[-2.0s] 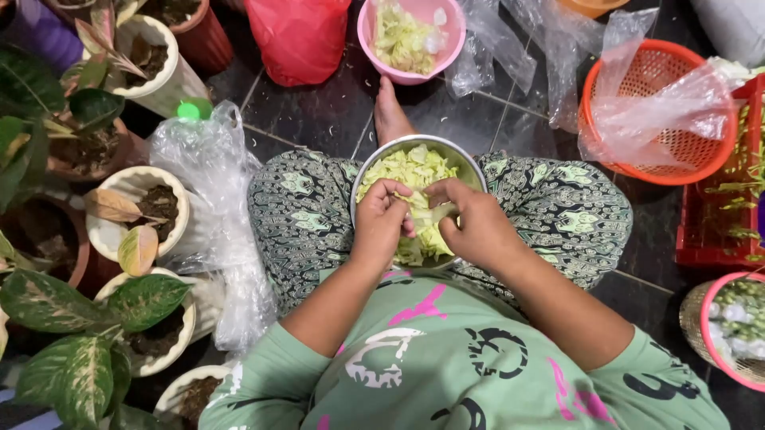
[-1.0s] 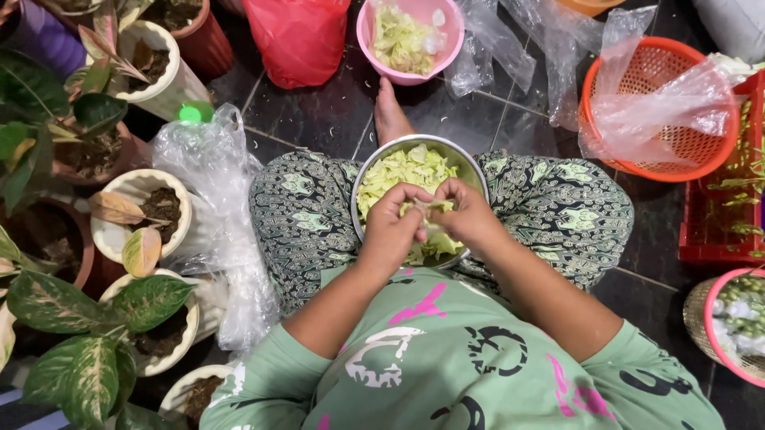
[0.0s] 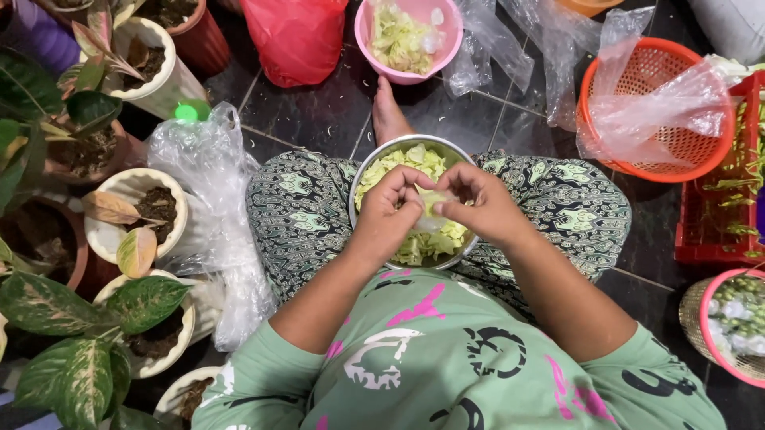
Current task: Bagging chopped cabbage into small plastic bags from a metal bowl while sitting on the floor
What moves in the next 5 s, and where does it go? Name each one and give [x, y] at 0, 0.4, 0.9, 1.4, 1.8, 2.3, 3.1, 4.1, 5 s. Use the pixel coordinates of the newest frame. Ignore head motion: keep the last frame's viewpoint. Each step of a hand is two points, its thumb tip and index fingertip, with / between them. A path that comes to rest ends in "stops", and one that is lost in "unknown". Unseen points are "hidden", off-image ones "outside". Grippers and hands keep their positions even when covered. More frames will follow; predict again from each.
small clear plastic bag: [432, 210] [451, 193] [394, 183] [377, 182] [413, 204] [400, 197] [424, 215] [398, 197] [389, 205]
left hand: [421, 208]/[438, 186] [411, 184]/[422, 171] [386, 161]/[384, 163] [366, 163]/[353, 168] [397, 195]/[396, 186] [387, 177]/[381, 179] [422, 189]/[419, 195] [373, 176]/[375, 177] [364, 175]/[367, 177]
right hand: [437, 209]/[438, 192] [468, 178]/[474, 177] [448, 199]/[442, 190] [445, 199]/[436, 184] [436, 216]/[431, 209] [448, 204]/[448, 194] [464, 208]/[468, 191] [458, 218]/[458, 207] [414, 219]/[420, 187]

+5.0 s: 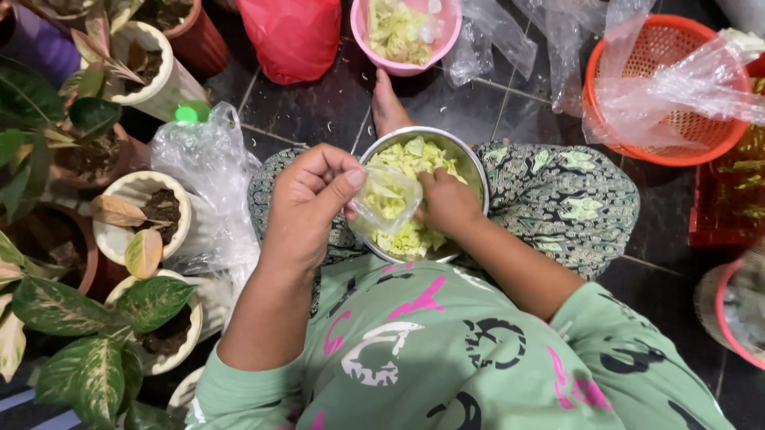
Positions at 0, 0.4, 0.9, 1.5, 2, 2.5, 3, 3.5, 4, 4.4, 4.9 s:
small clear plastic bag: [385, 201] [405, 205] [419, 212] [413, 222] [419, 218] [418, 210] [434, 223] [439, 219] [435, 208] [440, 205] [454, 191]
handful of chopped cabbage: hidden [450, 186] [468, 179] [422, 191] [425, 200] hidden hidden hidden hidden hidden hidden
left hand: [359, 171]/[361, 173] [383, 174]/[382, 173] [406, 182]/[405, 181] [407, 183]/[410, 178] [411, 180]/[414, 179] [402, 184]/[403, 183] [425, 199]/[424, 199] [432, 196]/[432, 196] [422, 188]/[422, 188] [429, 185]/[426, 180] [415, 210]/[424, 159]
right hand: [417, 213]/[422, 180] [454, 191]/[451, 179] [472, 184]/[472, 174] [435, 212]/[432, 198] [427, 202]/[436, 199] [451, 193]/[437, 182] [429, 196]/[432, 188] [432, 195]/[441, 181] [441, 185]/[447, 180] [454, 185]/[452, 156] [466, 164]/[473, 118]

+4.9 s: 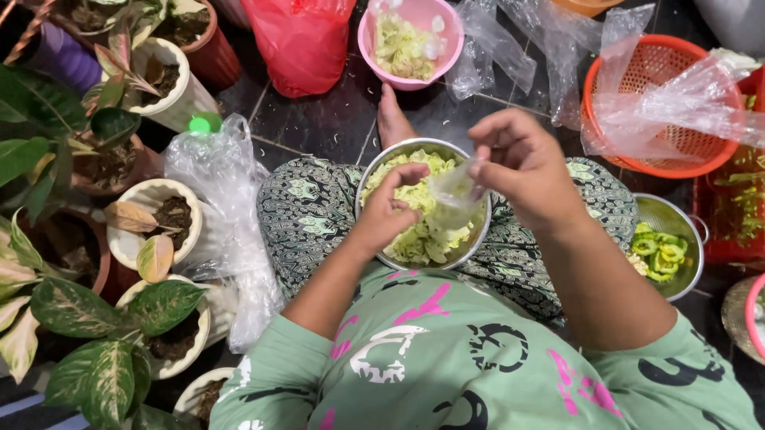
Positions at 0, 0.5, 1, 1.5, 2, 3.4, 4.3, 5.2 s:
small clear plastic bag: [454, 197] [444, 197] [440, 221] [468, 217] [463, 240] [478, 248] [465, 219] [439, 241]
left hand: [417, 217]/[426, 168] [435, 175]/[431, 172] [409, 175]/[387, 148] [463, 250]/[464, 209] [458, 248]/[459, 242] [449, 200]/[446, 204] [478, 200]/[474, 202] [433, 214]/[408, 178]
right hand: [466, 171]/[472, 128] [500, 155]/[494, 110] [426, 198]/[420, 198] [496, 178]/[468, 177] [484, 220]/[483, 199] [456, 230]/[447, 237] [485, 199]/[477, 196] [443, 208]/[440, 203]

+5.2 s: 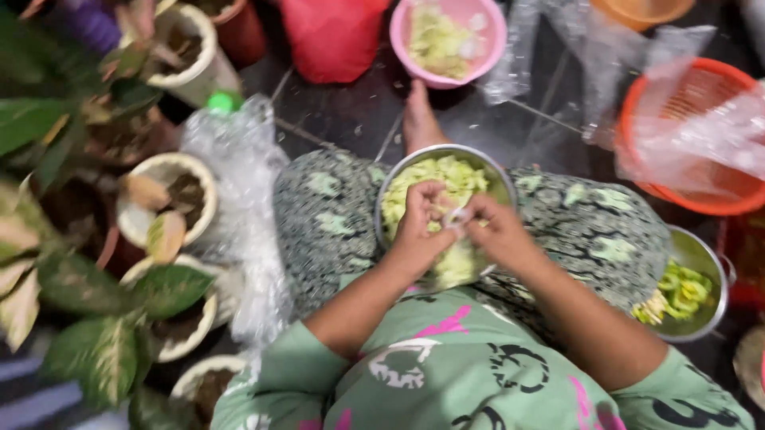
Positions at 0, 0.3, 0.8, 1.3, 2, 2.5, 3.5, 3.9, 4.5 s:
small clear plastic bag: [454, 251] [502, 69] [443, 51] stops
small clear plastic bag: hidden hidden hidden hidden [473, 217] [474, 192] [458, 194] [449, 185] [464, 205]
left hand: [460, 229]/[437, 188] [331, 191]/[316, 171] [268, 242]/[262, 224] [245, 208]/[238, 226] [408, 231]/[403, 207] [370, 205]/[372, 209] [431, 238]/[419, 225] [437, 255]/[435, 234] [429, 236]/[424, 229]
right hand: [468, 222]/[467, 217] [534, 60]/[546, 52] [524, 274]/[517, 259] [700, 305]/[699, 307] [501, 214]/[484, 198] [590, 176]/[564, 159] [462, 252]/[470, 225] [480, 230]/[484, 228] [457, 243]/[475, 254]

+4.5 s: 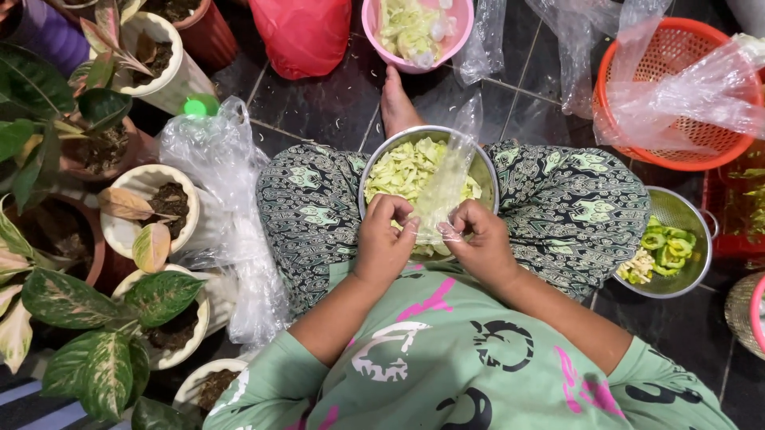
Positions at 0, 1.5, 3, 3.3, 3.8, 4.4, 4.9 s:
small clear plastic bag: [445, 185] [443, 199] [453, 190] [457, 180] [447, 180] [447, 202] [370, 188]
left hand: [413, 220]/[407, 213] [427, 223]/[418, 245] [424, 204]/[441, 173] [435, 206]/[440, 210] [439, 202]/[438, 197] [446, 229]/[449, 173] [394, 213]/[367, 154]
right hand: [442, 224]/[461, 233] [445, 246]/[449, 256] [471, 205]/[478, 215] [466, 212]/[479, 204] [453, 217]/[464, 200] [478, 177]/[475, 192] [431, 225]/[427, 197]

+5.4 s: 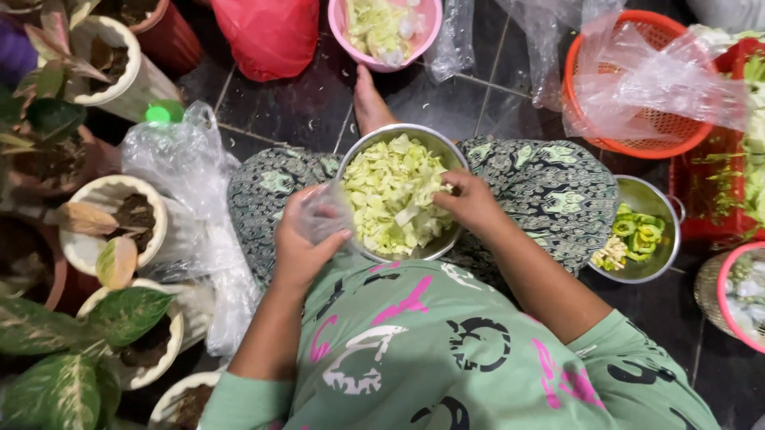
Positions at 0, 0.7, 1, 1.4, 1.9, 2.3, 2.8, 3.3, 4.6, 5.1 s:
small clear plastic bag: [326, 215] [390, 205] [392, 215] [406, 212] [411, 212] [410, 216] [417, 215] [430, 210] [424, 203] [425, 201]
handful of chopped cabbage: [428, 195] [457, 174] [415, 200] [410, 204] [414, 197] [410, 203] [418, 208] [433, 208] [428, 201] [426, 205]
left hand: [355, 240]/[319, 192] [394, 222]/[379, 185] [401, 232]/[388, 190] [404, 228]/[404, 189] [404, 222]/[400, 211] [406, 213]/[407, 211] [400, 204]/[401, 204] [426, 219]/[424, 219] [429, 222]/[424, 224] [418, 212]/[416, 215]
right hand: [431, 203]/[431, 194] [458, 183]/[460, 164] [421, 207]/[419, 192] [415, 219]/[416, 208] [427, 212]/[421, 202] [424, 220]/[421, 202] [428, 213]/[432, 192] [430, 212]/[439, 193] [431, 205]/[427, 183] [441, 194]/[447, 181]

